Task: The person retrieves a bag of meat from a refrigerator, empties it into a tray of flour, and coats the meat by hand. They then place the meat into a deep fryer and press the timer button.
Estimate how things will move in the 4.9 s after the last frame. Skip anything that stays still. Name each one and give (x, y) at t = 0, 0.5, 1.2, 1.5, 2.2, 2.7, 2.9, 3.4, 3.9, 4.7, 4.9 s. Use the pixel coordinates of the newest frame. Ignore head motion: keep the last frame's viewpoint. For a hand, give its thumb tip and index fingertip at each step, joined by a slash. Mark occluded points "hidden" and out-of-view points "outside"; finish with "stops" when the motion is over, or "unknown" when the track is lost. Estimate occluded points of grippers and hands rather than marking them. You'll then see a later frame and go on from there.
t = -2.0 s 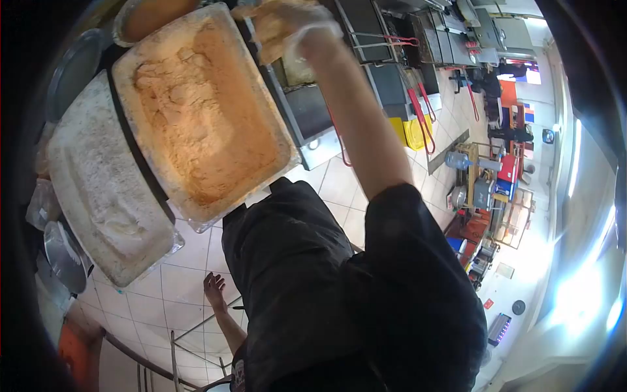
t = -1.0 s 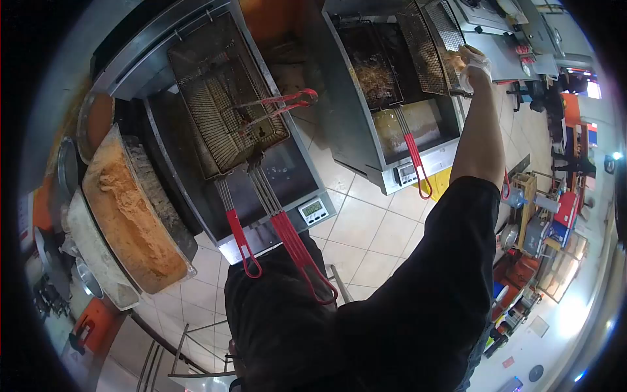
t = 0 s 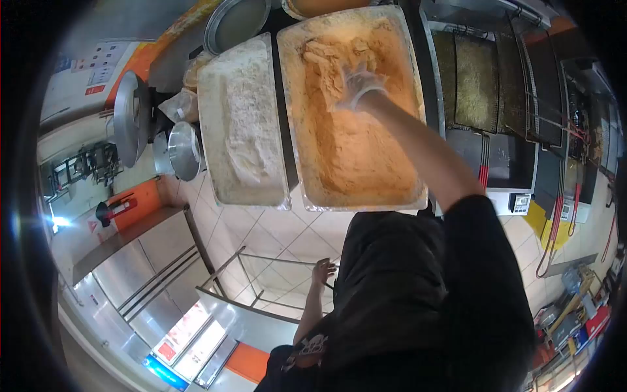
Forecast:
handful of breaded meat strips: (335, 59) (335, 59) (346, 59) (348, 61) (339, 58) (316, 57) (313, 57) (358, 50) (336, 56) (358, 62) (355, 57)
right hand: (340, 99)/(348, 69) (347, 92)/(349, 72) (368, 74)/(363, 63) (367, 82)/(361, 73) (358, 74)/(361, 72) (326, 64)/(311, 55) (323, 67)/(308, 59) (366, 59)/(367, 50) (309, 84)/(330, 65) (315, 63)/(325, 53) (323, 79)/(340, 74)

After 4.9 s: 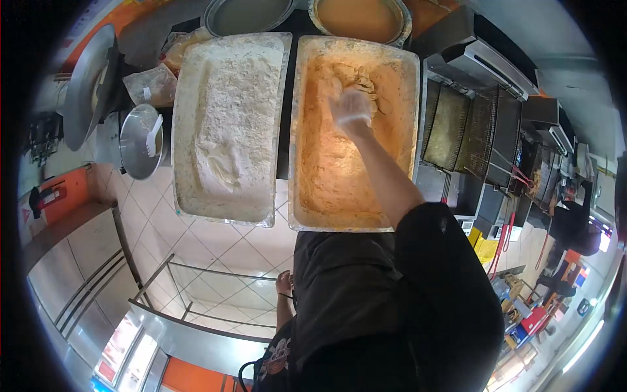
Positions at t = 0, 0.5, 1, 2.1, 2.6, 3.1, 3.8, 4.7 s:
handful of breaded meat strips: (359, 86) (357, 89) (358, 94) (358, 94) (364, 97) (367, 102) (366, 106) (361, 106)
right hand: (331, 100)/(345, 99) (354, 105)/(370, 88) (355, 122)/(364, 108) (341, 113)/(341, 103) (354, 130)/(355, 116) (362, 131)/(372, 119) (342, 143)/(356, 131) (357, 133)/(358, 110)

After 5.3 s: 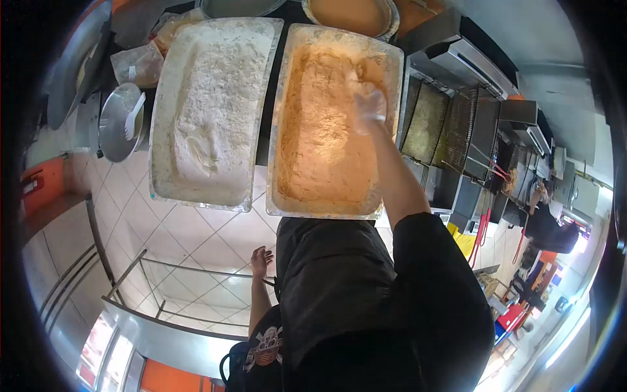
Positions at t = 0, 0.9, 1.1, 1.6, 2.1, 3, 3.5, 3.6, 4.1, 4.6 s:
handful of breaded meat strips: (359, 80) (358, 76) (361, 64) (359, 73) (350, 97) (531, 185) (514, 167) stops
left hand: (262, 250)/(264, 247) (260, 251)/(263, 250) (260, 253)/(263, 252) (258, 254)/(260, 253) (261, 240)/(262, 240) (318, 286)/(313, 284) (334, 287)/(325, 284) (335, 287)/(328, 284) (302, 271)/(301, 270) (274, 293)/(276, 291)
right hand: (355, 98)/(362, 90) (348, 88)/(357, 81) (356, 69)/(365, 65) (352, 79)/(346, 75) (345, 114)/(344, 117) (527, 188)/(530, 184) (532, 180)/(531, 175) (536, 175)/(535, 169) (356, 125)/(361, 109) (309, 79)/(315, 64)

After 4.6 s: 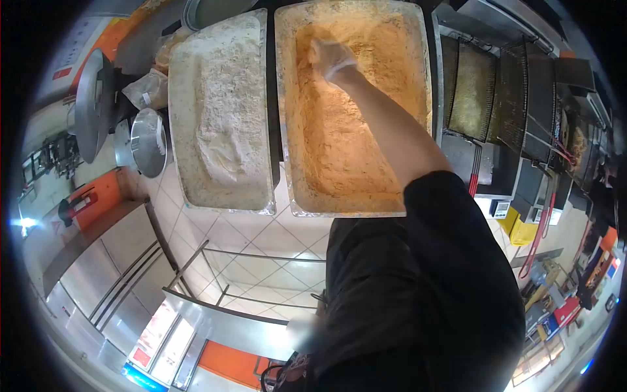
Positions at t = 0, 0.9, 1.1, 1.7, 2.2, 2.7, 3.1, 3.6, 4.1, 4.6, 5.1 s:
handful of breaded meat strips: (318, 51) (351, 96) (339, 84) (324, 37) (361, 73) (354, 82) (356, 76) (384, 93) (384, 78) (381, 80) (376, 99)
left hand: (318, 285)/(321, 282) (329, 271)/(327, 266) (331, 277)/(331, 272) (294, 264)/(296, 261) (288, 251)/(289, 248) (299, 256)/(299, 251) (305, 257)/(306, 254) (309, 255)/(310, 252) (310, 258)/(311, 255) (309, 252)/(311, 249) (315, 255)/(317, 253)
right hand: (316, 62)/(320, 44) (342, 126)/(339, 100) (333, 116)/(326, 83) (314, 55)/(326, 47) (346, 85)/(355, 64) (359, 100)/(374, 92) (344, 90)/(358, 81) (369, 104)/(376, 91) (387, 91)/(386, 85) (388, 96)/(389, 91) (383, 113)/(378, 99)

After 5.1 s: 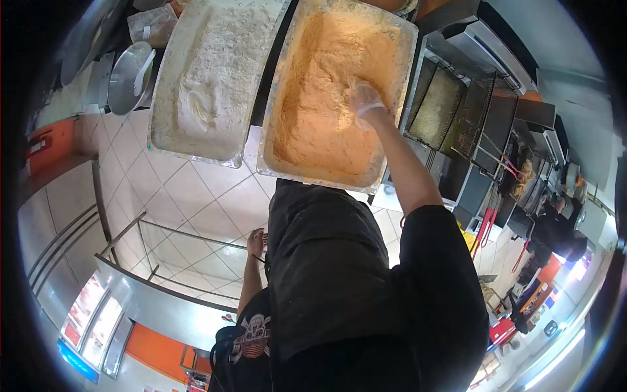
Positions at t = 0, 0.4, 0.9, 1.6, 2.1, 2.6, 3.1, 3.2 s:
handful of breaded meat strips: (356, 90) (358, 95) (352, 93) (343, 110) (339, 109) (341, 113) (354, 120) (359, 116)
left hand: (260, 231)/(262, 229) (265, 233)/(267, 231) (267, 233)/(270, 231) (283, 245)/(288, 243) (263, 250)/(268, 247) (272, 255)/(274, 254) (265, 253)/(267, 251) (267, 252)/(268, 249)
right hand: (359, 103)/(357, 91) (356, 101)/(355, 85) (348, 103)/(354, 99) (338, 131)/(347, 119) (331, 121)/(333, 117) (339, 127)/(340, 124) (345, 138)/(348, 131) (347, 126)/(352, 120)

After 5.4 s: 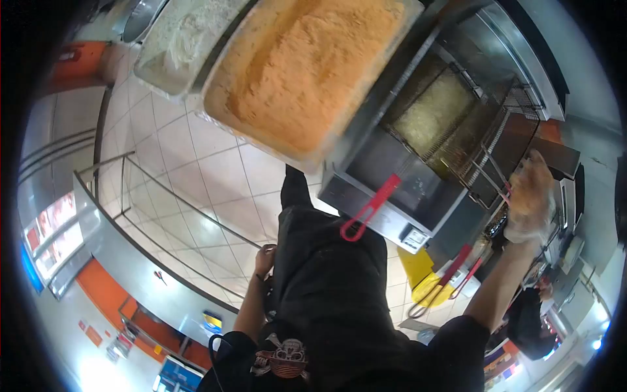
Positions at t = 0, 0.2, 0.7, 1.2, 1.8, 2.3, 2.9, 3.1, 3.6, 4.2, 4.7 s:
left hand: (274, 248)/(274, 247) (244, 223)/(247, 221) (219, 232)/(222, 232) (207, 223)/(211, 223) (207, 201)/(211, 202) (205, 215)/(209, 216) (200, 191)/(204, 190) (202, 201)/(206, 201) (204, 203)/(209, 203) (206, 227)/(210, 226) (203, 201)/(209, 200)
right hand: (528, 170)/(527, 158) (316, 74)/(333, 51) (301, 58)/(309, 34) (309, 8)/(316, 5) (302, 64)/(322, 61) (293, 16)/(313, 8) (292, 34)/(307, 22) (291, 13)/(304, 6) (307, 67)/(309, 45) (290, 39)/(300, 24) (311, 73)/(334, 53)

